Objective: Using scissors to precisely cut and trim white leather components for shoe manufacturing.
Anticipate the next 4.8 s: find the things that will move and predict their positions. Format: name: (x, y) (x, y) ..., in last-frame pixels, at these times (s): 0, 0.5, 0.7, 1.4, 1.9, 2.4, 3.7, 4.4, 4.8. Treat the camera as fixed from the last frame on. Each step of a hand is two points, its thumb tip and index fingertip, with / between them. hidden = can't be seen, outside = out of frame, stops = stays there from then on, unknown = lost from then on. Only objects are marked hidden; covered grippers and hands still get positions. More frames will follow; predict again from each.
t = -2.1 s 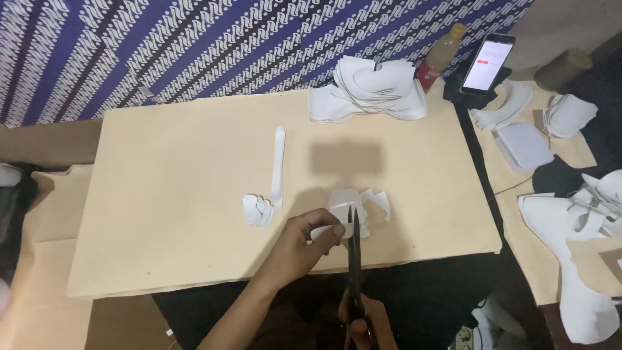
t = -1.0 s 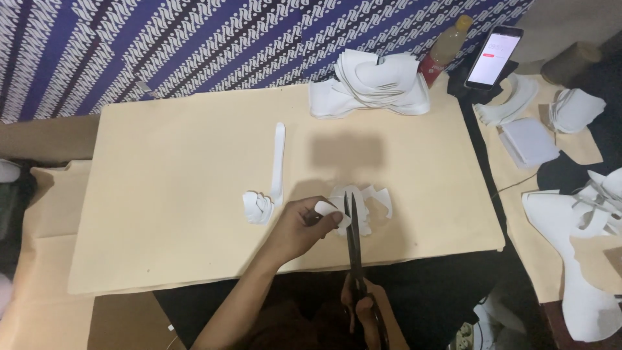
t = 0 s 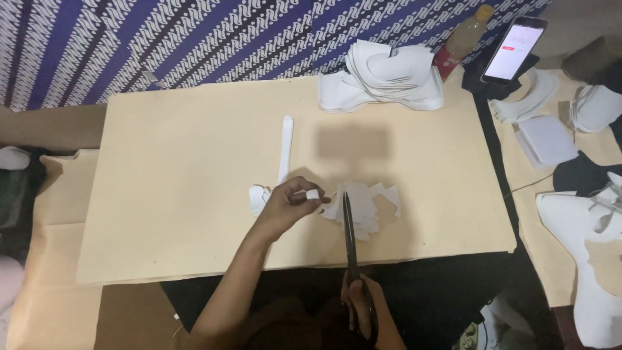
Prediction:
large black scissors: (352, 259) (363, 258) (373, 260) (399, 253) (397, 235) (357, 264) (360, 273) (361, 268) (361, 265)
small white leather tab: (311, 194) (258, 193) (258, 194) hidden hidden hidden hidden hidden hidden
notched white leather offcut: (332, 206) (332, 206) (332, 206) (319, 184) (353, 230) (333, 181) (357, 205) stops
left hand: (318, 200)/(313, 198) (254, 197)/(255, 197) (256, 200)/(248, 199) (312, 186)/(310, 185) (347, 222)/(326, 219) (330, 193)/(328, 171) (355, 228)/(355, 202) stops
right hand: (341, 282)/(348, 295) (367, 271)/(350, 294) (377, 275)/(364, 284) (382, 273)/(383, 278) (352, 243)/(367, 247) (349, 284)/(344, 266) (358, 309)/(341, 279) (346, 286)/(346, 286) (342, 272)/(348, 289)

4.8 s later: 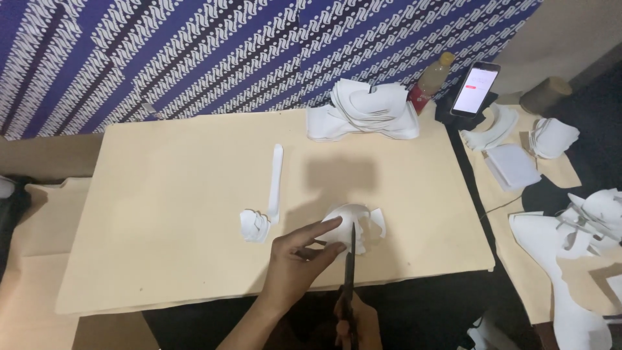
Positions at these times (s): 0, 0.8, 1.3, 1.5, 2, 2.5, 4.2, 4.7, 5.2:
large black scissors: (349, 287) (352, 287) (357, 287) (358, 285) (361, 286) (360, 296) (354, 293) (351, 297) (351, 290)
notched white leather offcut: (343, 224) (344, 242) (350, 255) (349, 256) (343, 247) (337, 239) (351, 229) (354, 232) (360, 235)
left hand: (342, 249)/(341, 224) (345, 262)/(344, 237) (347, 272)/(350, 245) (346, 276)/(351, 246) (333, 265)/(332, 229) (316, 248)/(314, 212) (354, 254)/(347, 233) (347, 254)/(343, 233) (346, 254)/(344, 229)
right hand: (330, 294)/(337, 312) (332, 309)/(338, 305) (347, 303)/(345, 303) (345, 317)/(340, 290) (356, 324)/(344, 307) (328, 318)/(347, 325) (353, 334)/(328, 312) (342, 309)/(336, 325) (343, 309)/(340, 327)

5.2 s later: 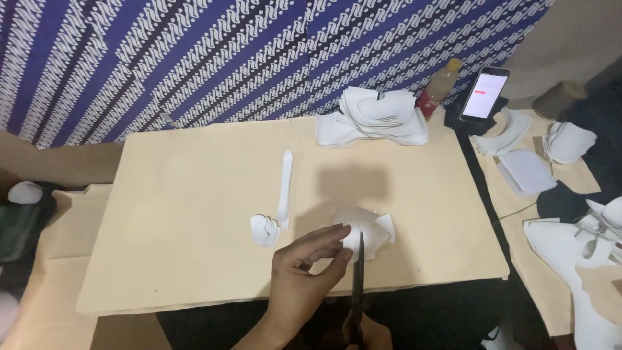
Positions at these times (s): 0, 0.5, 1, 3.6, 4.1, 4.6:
notched white leather offcut: (363, 236) (358, 235) (359, 243) (351, 241) (350, 239) (348, 254)
small white leather tab: hidden hidden hidden (328, 258) (330, 249) (334, 240)
left hand: (349, 255)/(347, 230) (347, 252)/(346, 227) (348, 264)/(352, 238) (347, 259)/(344, 268) (342, 263)/(343, 259) (341, 249)/(339, 252)
right hand: (350, 314)/(347, 332) (347, 317)/(346, 328) (338, 315)/(344, 326) unknown

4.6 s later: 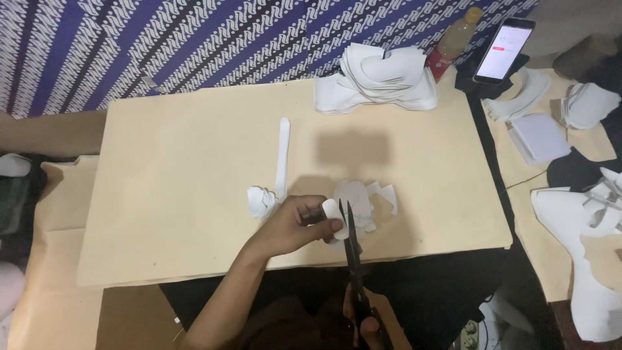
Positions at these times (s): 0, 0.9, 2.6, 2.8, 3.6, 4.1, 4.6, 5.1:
large black scissors: (355, 270) (367, 261) (390, 268) (410, 269) (439, 273) (406, 255) (399, 248) (387, 228)
notched white leather offcut: (348, 228) (328, 236) (321, 287) (339, 275) (318, 292) hidden hidden hidden
small white leather tab: (333, 216) (250, 195) hidden hidden hidden hidden hidden hidden
large rounded white leather piece: (353, 197) (353, 197) (353, 197) (353, 197) (353, 197) (352, 204) (334, 204) (330, 218)
left hand: (341, 226)/(339, 228) (246, 199)/(246, 199) unknown
right hand: (357, 312)/(339, 305) (373, 277)/(353, 299) (342, 272)/(351, 269) (361, 263)/(365, 261) (387, 267)/(380, 269) (389, 279)/(401, 273) (387, 262)/(382, 260) (348, 243)/(365, 236)

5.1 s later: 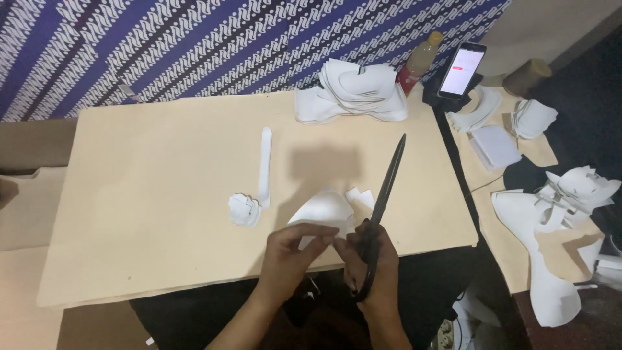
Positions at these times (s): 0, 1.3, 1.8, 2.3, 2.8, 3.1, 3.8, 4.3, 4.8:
large black scissors: (373, 226) (346, 271) (347, 273) (347, 271) (348, 270) (351, 272) (354, 268) (404, 229) (385, 240)
large rounded white leather piece: (324, 214) (326, 214) (329, 217) (328, 217) (330, 222) (332, 229) (321, 222) (320, 244) (314, 226)
left hand: (333, 240)/(334, 226) (340, 231)/(337, 204) (343, 234)/(341, 208) (344, 235)/(342, 209) (344, 241)/(343, 212) (347, 248)/(344, 220) (330, 239)/(335, 214) (328, 260)/(335, 255) (331, 229)/(327, 226)
right hand: (338, 241)/(353, 234) (340, 303)/(329, 289) (341, 301)/(331, 292) (328, 286)/(334, 297) (330, 293)/(332, 298) (342, 300)/(329, 293) (344, 287)/(336, 293) (350, 243)/(356, 237) (371, 248)/(352, 237)

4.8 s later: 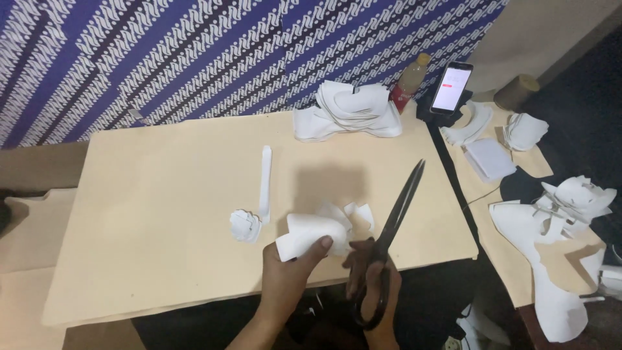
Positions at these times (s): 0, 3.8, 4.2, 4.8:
large black scissors: (381, 250) (343, 277) (344, 285) (344, 276)
large rounded white leather piece: (311, 236) (345, 220) (354, 225) (355, 224)
left hand: (327, 239)/(324, 237) (335, 247)/(325, 228) (331, 249)/(327, 222) (330, 245)/(330, 216)
right hand: (367, 258)/(349, 248) (338, 323)/(324, 321) (333, 319)/(332, 322) (332, 311)/(332, 317)

